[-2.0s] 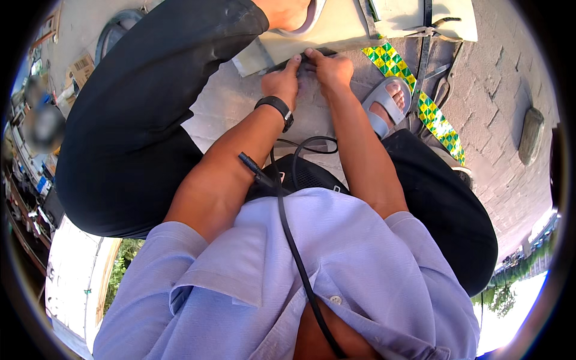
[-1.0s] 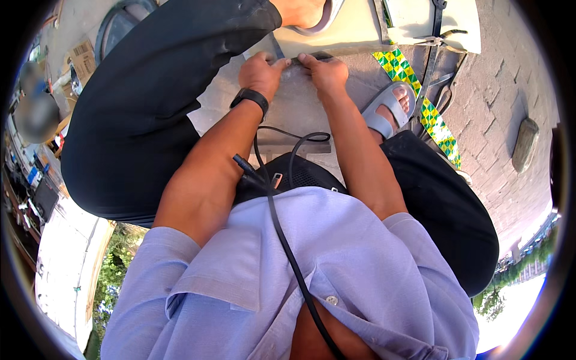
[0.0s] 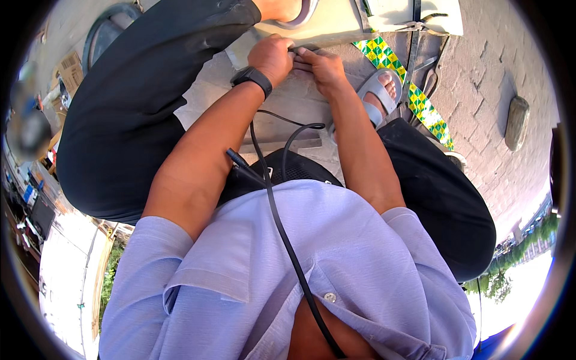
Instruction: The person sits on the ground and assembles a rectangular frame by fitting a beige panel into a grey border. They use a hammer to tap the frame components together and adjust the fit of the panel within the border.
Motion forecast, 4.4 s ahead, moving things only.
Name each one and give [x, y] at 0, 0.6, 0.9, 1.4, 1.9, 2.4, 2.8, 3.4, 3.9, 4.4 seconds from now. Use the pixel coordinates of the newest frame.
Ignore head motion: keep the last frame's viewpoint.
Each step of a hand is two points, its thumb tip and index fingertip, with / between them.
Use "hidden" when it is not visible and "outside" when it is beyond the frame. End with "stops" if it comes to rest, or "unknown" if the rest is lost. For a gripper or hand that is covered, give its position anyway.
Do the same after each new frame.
beige panel with grey metal border: [326, 16] [326, 16] [329, 13] [332, 12] [327, 15] [330, 10] [309, 13] [309, 13] [309, 13] [298, 1]
left hand: [291, 53]/[290, 45] [284, 52]/[271, 47] [283, 53]/[269, 49] [286, 52]/[272, 47] [276, 54]/[256, 57] [278, 55]/[259, 54] [273, 43]/[263, 40] [227, 18]/[222, 8] outside [254, 5]/[242, 5]
right hand: [300, 50]/[298, 53] [292, 50]/[297, 58] [292, 49]/[299, 63] [294, 51]/[302, 64] [288, 50]/[295, 56] [288, 52]/[297, 62] [329, 20]/[336, 30] [504, 100]/[488, 90] [369, 45]/[373, 57] [323, 44]/[324, 48]

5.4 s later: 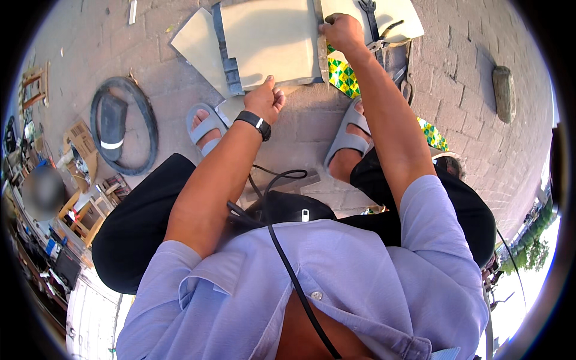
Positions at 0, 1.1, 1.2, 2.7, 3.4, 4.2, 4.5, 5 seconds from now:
beige panel with grey metal border: [272, 43] [270, 59] [270, 59] [270, 59] [272, 36] [275, 38] [269, 34] [265, 32]
left hand: [270, 77]/[271, 84] [60, 98]/[76, 74] [67, 101]/[80, 79] [235, 71]/[227, 74] [248, 67]/[237, 67] [243, 64]/[238, 68] [244, 62]/[236, 63] [259, 63]/[260, 68]
right hand: [320, 29]/[329, 26] [493, 137]/[500, 128] [490, 136]/[498, 125] [413, 92]/[417, 77] [319, 66]/[325, 64] [317, 66]/[323, 68] [319, 57]/[316, 59] [326, 49]/[327, 53]

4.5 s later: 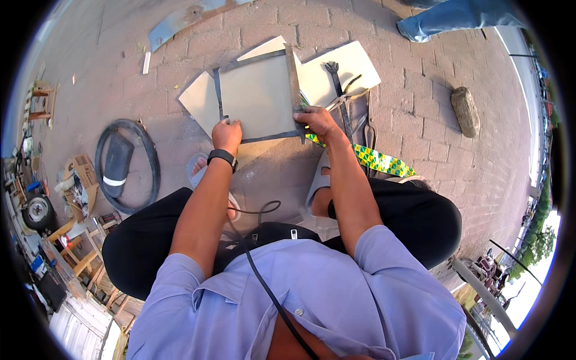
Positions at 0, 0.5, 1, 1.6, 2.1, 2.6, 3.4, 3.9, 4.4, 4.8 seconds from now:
beige panel with grey metal border: [258, 97] [259, 93] [271, 111] [264, 117] stops
left hand: [237, 120]/[230, 120] [249, 121]/[250, 126] [256, 137]/[255, 142] [258, 142]/[251, 146] [248, 122]/[239, 128] [117, 36]/[122, 35] [158, 99]/[141, 108] [153, 106]/[138, 112] [150, 103]/[147, 114] [171, 194]/[169, 39]
right hand: [296, 115]/[294, 117] [301, 108]/[301, 111] [314, 122]/[311, 124] [306, 130]/[314, 130] [344, 96]/[349, 94] [460, 92]/[465, 82] [393, 116]/[397, 102] [391, 117]/[395, 105] [392, 120]/[394, 105] [381, 117]/[381, 93]

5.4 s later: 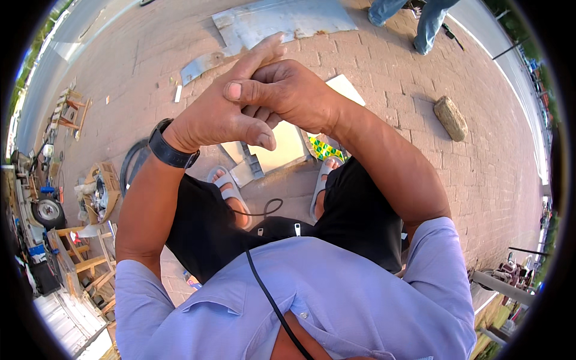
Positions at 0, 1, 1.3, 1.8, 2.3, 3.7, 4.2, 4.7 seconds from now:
left hand: [264, 157]/[276, 38] [205, 122]/[200, 117] [181, 114]/[187, 104] [187, 132]/[190, 110] [220, 154]/[214, 148] [119, 273]/[121, 275] [73, 206]/[74, 208] [36, 197]/[38, 198]
right hand: [228, 88]/[235, 103] [334, 83]/[333, 80] [332, 86]/[331, 81] [341, 109]/[341, 106] [333, 139]/[330, 134] [195, 1]/outside [100, 2]/[102, 4] [66, 48]/[68, 48]

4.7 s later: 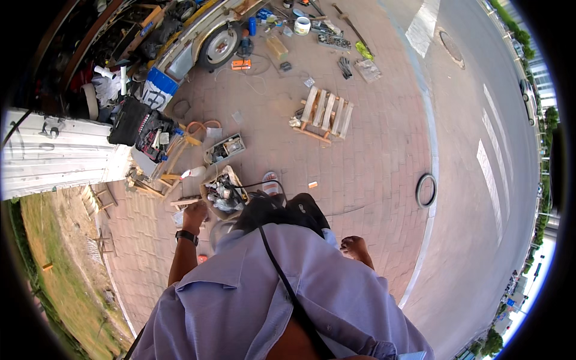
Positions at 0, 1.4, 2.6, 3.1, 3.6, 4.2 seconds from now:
wooden-handled hammer: hidden outside [307, 10] outside [347, 8] hidden
left hand: [204, 208]/[205, 207] outside outside outside outside [341, 140]/[345, 156]
right hand: [344, 241]/[342, 241] [337, 30]/[339, 33] [313, 27]/[313, 26] [318, 15]/[318, 14] [368, 24]/[372, 23] [314, 9]/[315, 6]

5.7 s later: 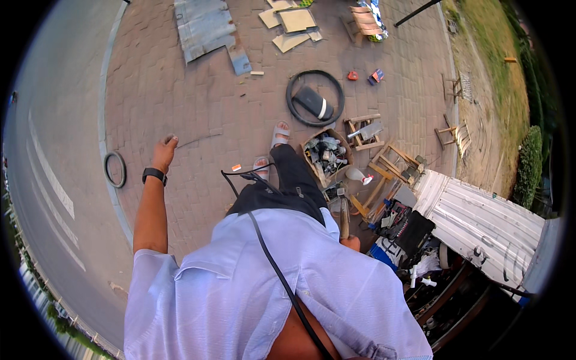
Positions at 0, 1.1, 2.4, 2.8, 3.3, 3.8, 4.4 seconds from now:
wooden-handled hammer: [345, 220] outside outside outside outside outside outside
left hand: [176, 140]/[174, 139] [241, 23]/[239, 32] [298, 34]/[296, 45] [295, 30]/[294, 41] [297, 30]/[295, 38] [298, 34]/[297, 40] [299, 41]/[299, 48]
right hand: [337, 238]/[343, 240] outside outside outside outside outside outside

